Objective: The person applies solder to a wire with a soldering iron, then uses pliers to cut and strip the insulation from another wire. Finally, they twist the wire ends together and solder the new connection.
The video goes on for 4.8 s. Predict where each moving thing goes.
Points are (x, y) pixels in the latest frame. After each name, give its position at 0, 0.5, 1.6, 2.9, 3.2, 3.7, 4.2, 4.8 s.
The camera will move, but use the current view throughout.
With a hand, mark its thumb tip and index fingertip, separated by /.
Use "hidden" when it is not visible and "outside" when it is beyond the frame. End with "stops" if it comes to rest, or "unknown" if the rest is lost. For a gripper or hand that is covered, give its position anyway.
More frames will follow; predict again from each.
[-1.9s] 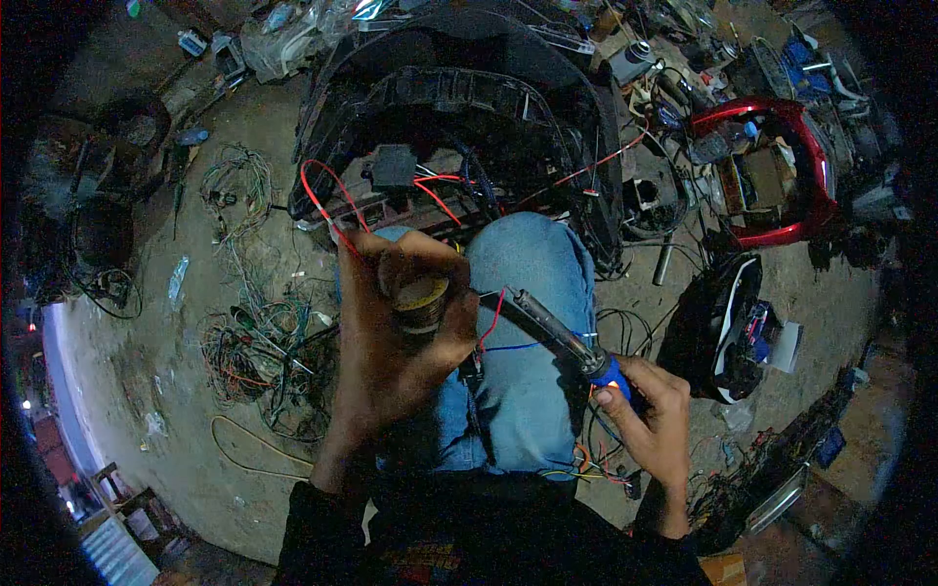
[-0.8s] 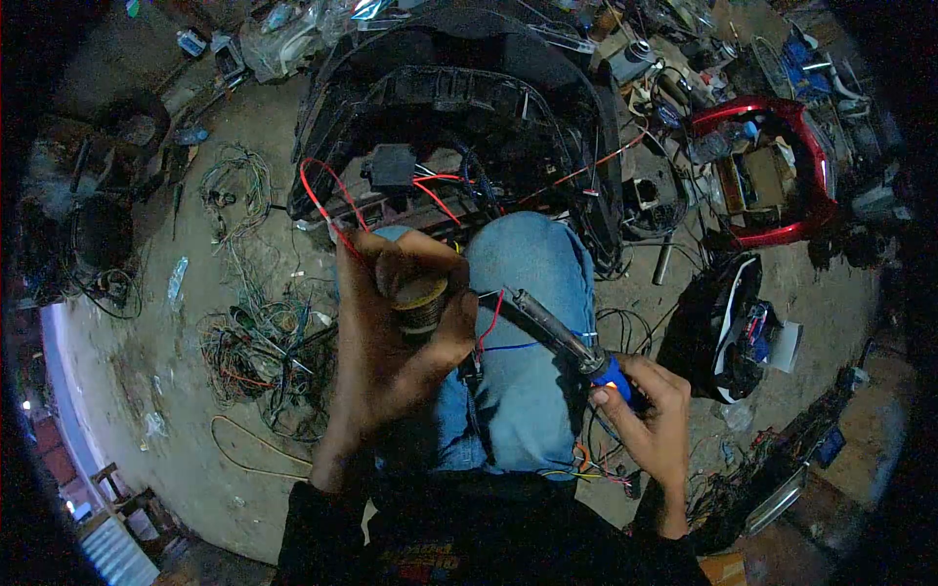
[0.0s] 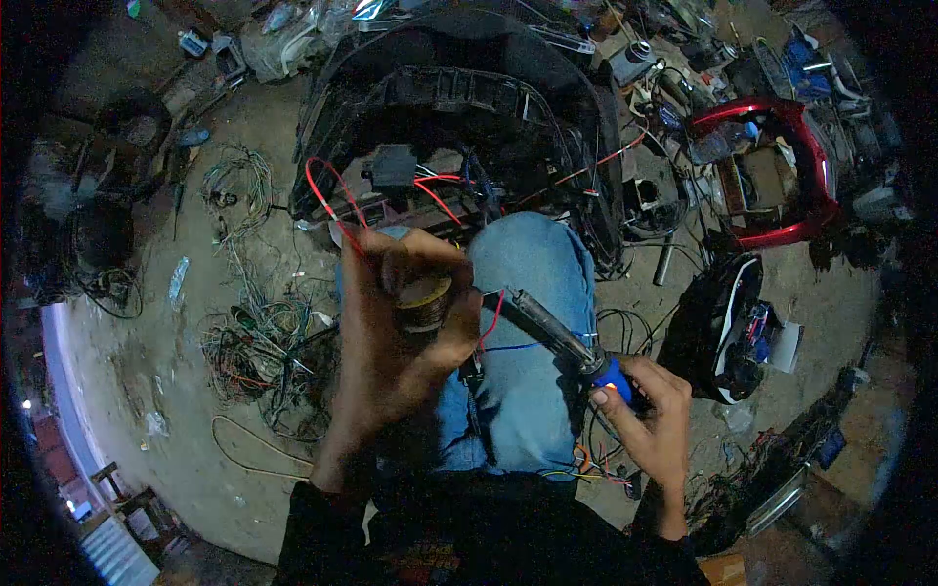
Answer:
spool of solder: (422, 300) (424, 299) (430, 298) (435, 296) (436, 296) (437, 295) (440, 295) (433, 316)
long red wire: (328, 211) (331, 210) (336, 207) (345, 205) (348, 205) (351, 204) (355, 204) (327, 204)
left hand: (474, 303)/(419, 256) (477, 300)/(424, 251) (484, 297)/(422, 257) (485, 295)/(432, 257) (482, 295)/(433, 257) (488, 293)/(439, 254) (490, 291)/(436, 249) (481, 314)/(426, 251)

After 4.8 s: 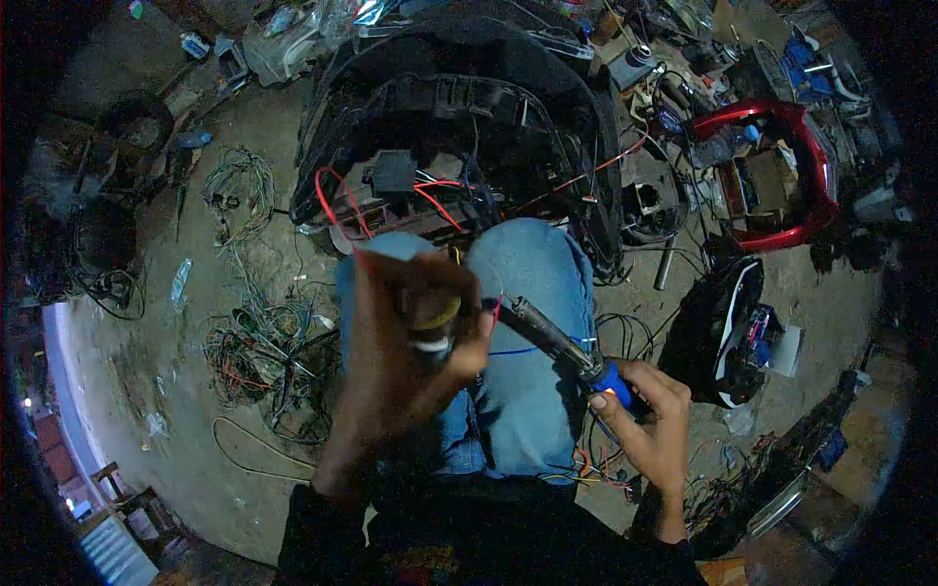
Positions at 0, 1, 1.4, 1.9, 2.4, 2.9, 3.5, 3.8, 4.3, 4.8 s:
blue-handled soldering iron: (595, 371) (617, 367) (612, 359) (612, 357) (612, 358) (644, 354) (762, 344) (749, 333) (697, 315) (661, 320)
spool of solder: (431, 322) (442, 479) stops
long red wire: (327, 211) (322, 182) (423, 168) (437, 171) (439, 171) (436, 171) (429, 186) (427, 196) (436, 186) (436, 180)
left hand: (479, 320)/(424, 258) (447, 228)/(458, 245) (494, 214)/(491, 222) (509, 211)/(503, 223) (506, 217)/(504, 227) (500, 213)/(495, 227) (484, 225)/(504, 213) (488, 229)/(499, 225) (490, 227)/(509, 220) (490, 229)/(513, 221)
right hand: (593, 401)/(609, 374) (618, 405)/(634, 374) (611, 393)/(632, 359) (609, 392)/(629, 350) (608, 391)/(628, 354) (639, 382)/(659, 351) (766, 366)/(749, 342) (761, 351)/(757, 325) (736, 328)/(757, 307) (693, 344)/(734, 325)

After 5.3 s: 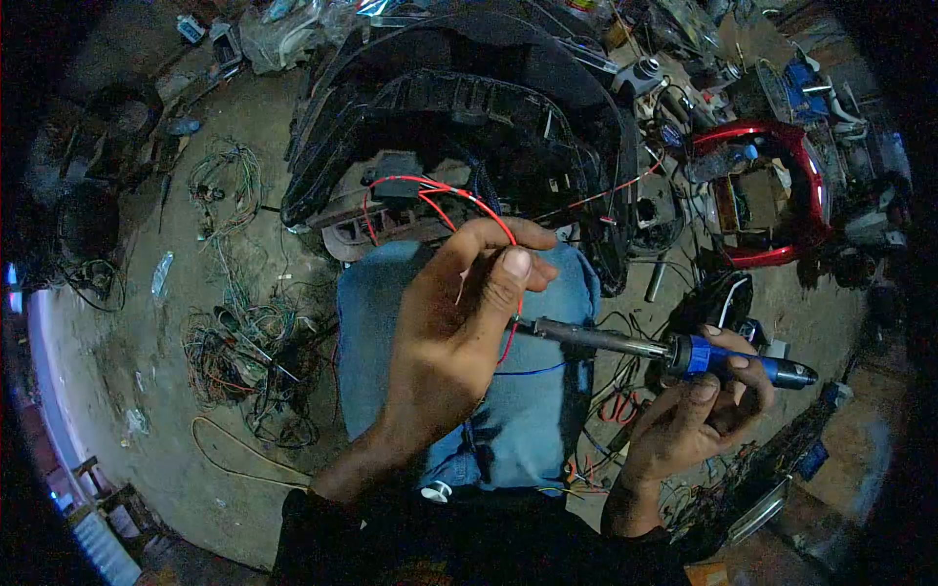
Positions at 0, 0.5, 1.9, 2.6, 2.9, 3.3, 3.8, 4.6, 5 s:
blue-handled soldering iron: (674, 353) (674, 355) (674, 353) (676, 351) (675, 350) (674, 351) (674, 351) (727, 346) (742, 343)
right hand: (699, 388)/(734, 359) (701, 385)/(734, 363) (702, 380)/(732, 360) (706, 379)/(734, 358) (704, 381)/(733, 359) (701, 382)/(735, 357) (700, 379)/(731, 359) (760, 370)/(769, 357) (769, 375)/(776, 355)

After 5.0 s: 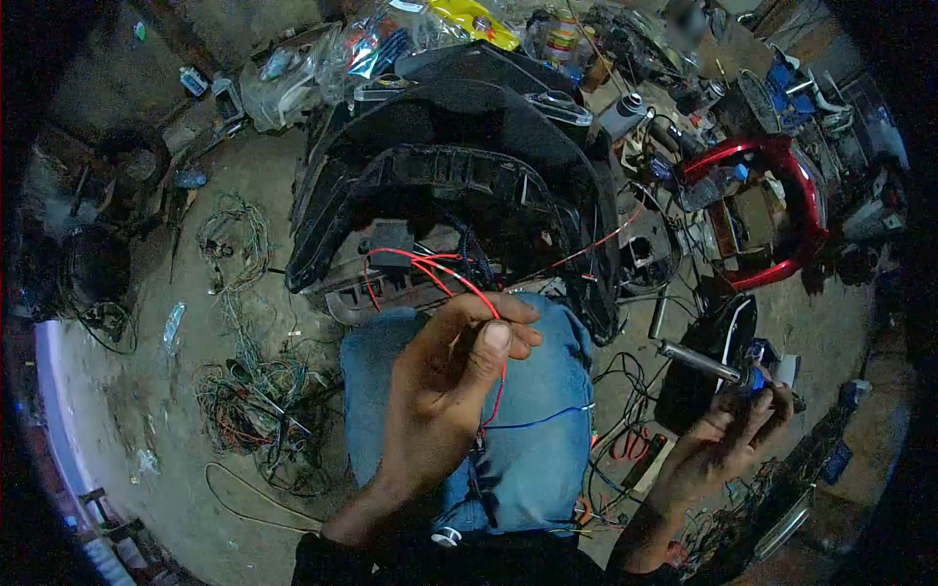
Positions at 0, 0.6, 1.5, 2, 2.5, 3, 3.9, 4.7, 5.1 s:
blue-handled soldering iron: (736, 377) (735, 376) (737, 375) (740, 371) (740, 370) (737, 373) (736, 399) (741, 428) (744, 424)
long red wire: (453, 272) (457, 277) (451, 274) (456, 276) (455, 277) (448, 290) (320, 413) (311, 446) (327, 439)
left hand: (507, 325)/(523, 318) (510, 325)/(523, 321) (506, 330)/(523, 322) (506, 328)/(524, 321) (506, 328)/(523, 321) (481, 332)/(510, 316) (348, 462)/(393, 443) (327, 487)/(343, 485) (329, 470)/(348, 460)
right hand: (765, 405)/(772, 382) (765, 398)/(773, 380) (761, 401)/(767, 383) (760, 401)/(771, 382) (759, 402)/(767, 382) (754, 404)/(760, 383) (752, 426)/(763, 404) (764, 456)/(774, 434) (760, 455)/(770, 432)

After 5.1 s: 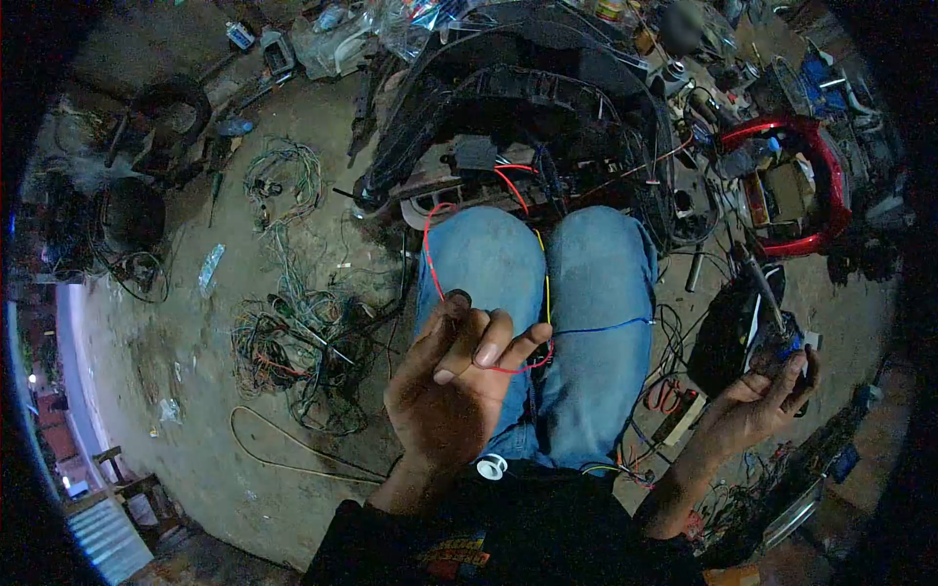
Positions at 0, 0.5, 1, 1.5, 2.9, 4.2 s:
blue-handled soldering iron: (784, 334) (784, 334) (799, 336) (792, 333) (707, 333) (689, 320)
long red wire: (437, 281) (452, 264) (479, 303) (534, 251) (472, 270) (267, 374)
long white wire: hidden hidden hidden hidden (641, 244) (647, 377)
left hand: (430, 321)/(459, 301) (446, 308)/(485, 283) (545, 365)/(564, 337) (612, 332)/(602, 292) (472, 275)/(475, 256) (103, 348)/(105, 326)
right hand: (801, 362)/(807, 345) (801, 359)/(806, 346) (806, 361)/(809, 347) (809, 355)/(813, 343) (725, 329)/(715, 331) (650, 398)/(668, 344)

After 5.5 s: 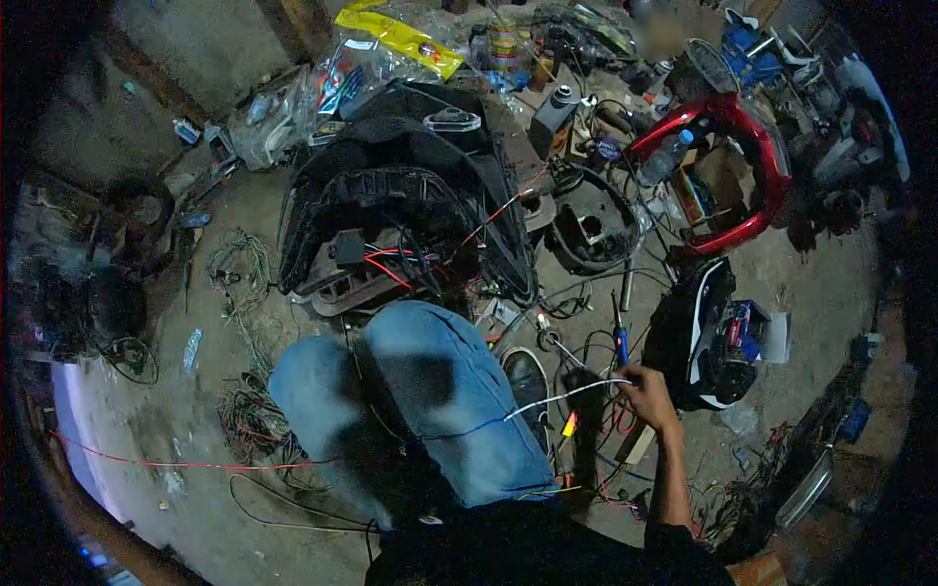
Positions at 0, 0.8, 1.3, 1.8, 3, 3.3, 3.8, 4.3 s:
long red wire: (183, 466) hidden hidden hidden (379, 546) (394, 541) (398, 533) (402, 534)
wiring harness with red, yellow and blue leads: (413, 444) hidden hidden hidden (400, 414) stops
long white wire: (594, 385) hidden hidden hidden (520, 448) stops

